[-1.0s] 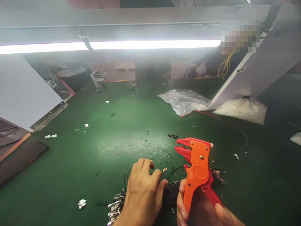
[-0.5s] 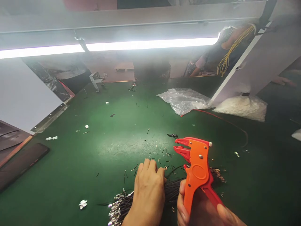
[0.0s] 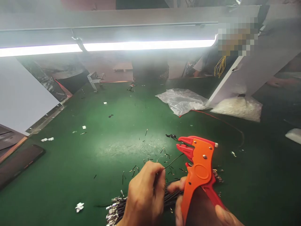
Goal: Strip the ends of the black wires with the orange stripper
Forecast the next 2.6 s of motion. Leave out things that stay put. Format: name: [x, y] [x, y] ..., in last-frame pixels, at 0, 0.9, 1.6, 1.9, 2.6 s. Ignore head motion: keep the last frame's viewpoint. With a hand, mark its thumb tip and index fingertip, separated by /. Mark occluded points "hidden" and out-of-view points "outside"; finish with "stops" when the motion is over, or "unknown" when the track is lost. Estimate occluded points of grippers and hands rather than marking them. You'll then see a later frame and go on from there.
orange wire stripper: [201, 168] [195, 180] [193, 190] [190, 194] [186, 196]
single black wire: [165, 168] [149, 169] [134, 159] [136, 161] [135, 163]
left hand: [159, 172]/[164, 177] [156, 168]/[158, 174] [129, 156]/[130, 154] [134, 156]/[134, 156] [137, 161]/[141, 161]
right hand: [223, 213]/[180, 188] [195, 193]/[173, 208] [187, 184]/[175, 224] [181, 193]/[173, 224] [170, 205]/[162, 219]

